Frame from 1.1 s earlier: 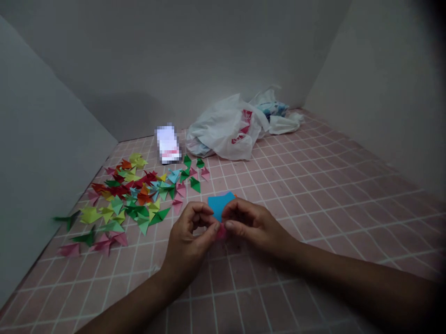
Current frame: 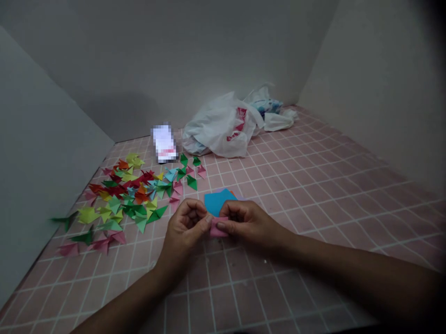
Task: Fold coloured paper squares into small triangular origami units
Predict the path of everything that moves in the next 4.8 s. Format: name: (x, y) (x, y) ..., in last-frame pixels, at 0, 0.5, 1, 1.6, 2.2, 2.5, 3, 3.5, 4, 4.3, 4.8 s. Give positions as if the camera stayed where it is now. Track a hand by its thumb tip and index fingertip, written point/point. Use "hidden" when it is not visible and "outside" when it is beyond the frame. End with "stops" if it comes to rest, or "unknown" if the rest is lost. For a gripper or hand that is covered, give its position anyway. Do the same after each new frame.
pink origami paper: (218, 227) (215, 222) (217, 219) (216, 214) stops
left hand: (212, 215)/(203, 214) (211, 215)/(202, 216) (214, 215)/(212, 222) (212, 209)/(210, 219) (212, 211)/(209, 206) (212, 212)/(212, 209) (211, 210)/(210, 211) (211, 209)/(210, 210) (213, 211)/(213, 210) stops
right hand: (213, 224)/(227, 229) (213, 226)/(224, 233) (222, 216)/(230, 227) (221, 212)/(225, 219) (220, 215)/(219, 213) (220, 217)/(217, 213) (217, 222)/(215, 213) (217, 221)/(214, 214) (219, 212)/(218, 213) (219, 211)/(218, 213) (219, 212)/(223, 214)

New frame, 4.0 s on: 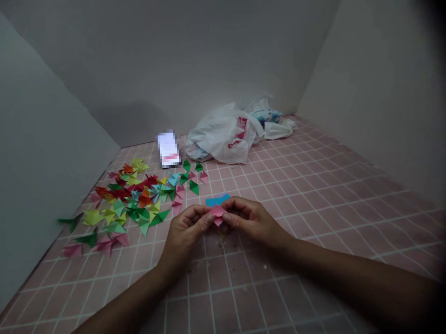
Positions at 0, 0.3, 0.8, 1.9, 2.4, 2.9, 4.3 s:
pink origami paper: (217, 215) (217, 216) (219, 218) (219, 221) (224, 230) (219, 220) (221, 222)
left hand: (215, 214)/(215, 214) (220, 219)/(216, 216) (219, 220)/(216, 217) (217, 220)/(217, 221) (221, 226)/(220, 230) (215, 218)/(216, 219) (215, 215)/(217, 215)
right hand: (220, 216)/(219, 217) (220, 215)/(219, 217) (220, 215)/(224, 218) (220, 218)/(223, 221) (222, 218)/(225, 228) (222, 217)/(227, 222) (220, 217)/(228, 219)

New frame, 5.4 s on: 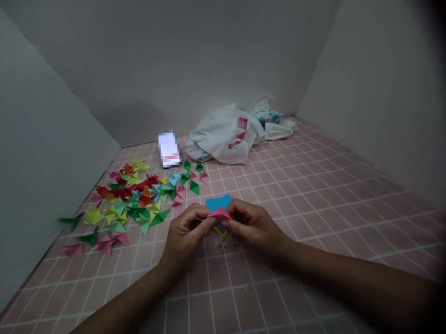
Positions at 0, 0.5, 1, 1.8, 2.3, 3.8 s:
pink origami paper: (220, 215) (220, 220) (222, 229) (218, 224) (219, 222) (221, 225)
left hand: (216, 218)/(218, 222) (214, 217)/(215, 226) (219, 221)/(218, 232) (222, 220)/(218, 230) (218, 217)/(213, 226) (216, 223)/(214, 223)
right hand: (219, 220)/(227, 225) (220, 221)/(229, 228) (223, 220)/(230, 230) (222, 222)/(231, 235) (222, 218)/(231, 231) (225, 223)/(226, 228)

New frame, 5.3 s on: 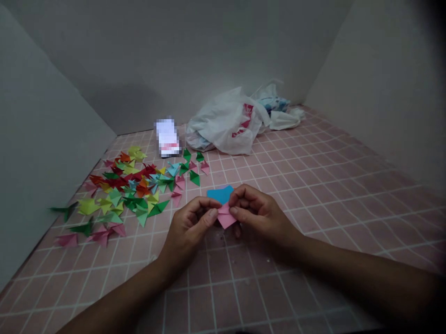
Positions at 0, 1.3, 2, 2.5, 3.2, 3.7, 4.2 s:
pink origami paper: (225, 216) (222, 221) (221, 220) (221, 221) (223, 225) (221, 224) (219, 222)
left hand: (218, 211)/(221, 209) (215, 210)/(212, 207) (216, 209)/(211, 205) (218, 211)/(212, 207) (225, 212)/(219, 222) (222, 213)/(218, 225) (226, 226)/(222, 230)
right hand: (228, 211)/(231, 208) (229, 218)/(224, 222) (225, 216)/(225, 214) (223, 216)/(225, 212) (228, 218)/(230, 219) (221, 217)/(230, 225) (224, 217)/(229, 223)

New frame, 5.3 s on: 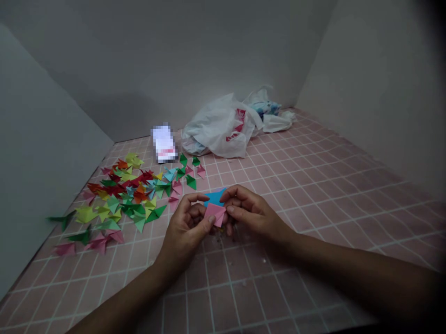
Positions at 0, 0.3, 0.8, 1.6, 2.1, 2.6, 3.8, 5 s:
left hand: (218, 216)/(208, 201) (219, 218)/(214, 208) (222, 223)/(221, 217) (220, 223)/(215, 226) (222, 225)/(221, 226) (220, 226)/(219, 233) (216, 218)/(211, 224) (215, 216)/(204, 207)
right hand: (225, 209)/(222, 204) (224, 211)/(224, 207) (224, 214)/(226, 207) (227, 219)/(230, 213) (220, 211)/(229, 220) (219, 212)/(228, 222) (219, 216)/(222, 222) (217, 215)/(223, 218)

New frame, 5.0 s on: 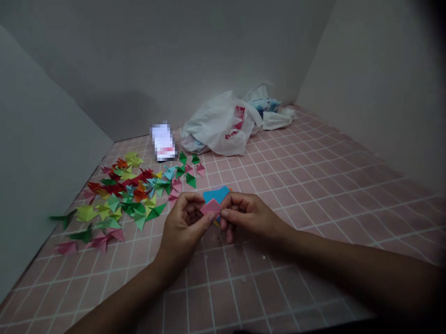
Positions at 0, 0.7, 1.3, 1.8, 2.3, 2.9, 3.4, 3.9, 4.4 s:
left hand: (215, 213)/(204, 204) (216, 213)/(206, 198) (214, 213)/(209, 209) (213, 213)/(209, 217) (213, 213)/(208, 219) (216, 213)/(202, 211) (217, 212)/(211, 210) (217, 212)/(207, 206) (218, 213)/(207, 204)

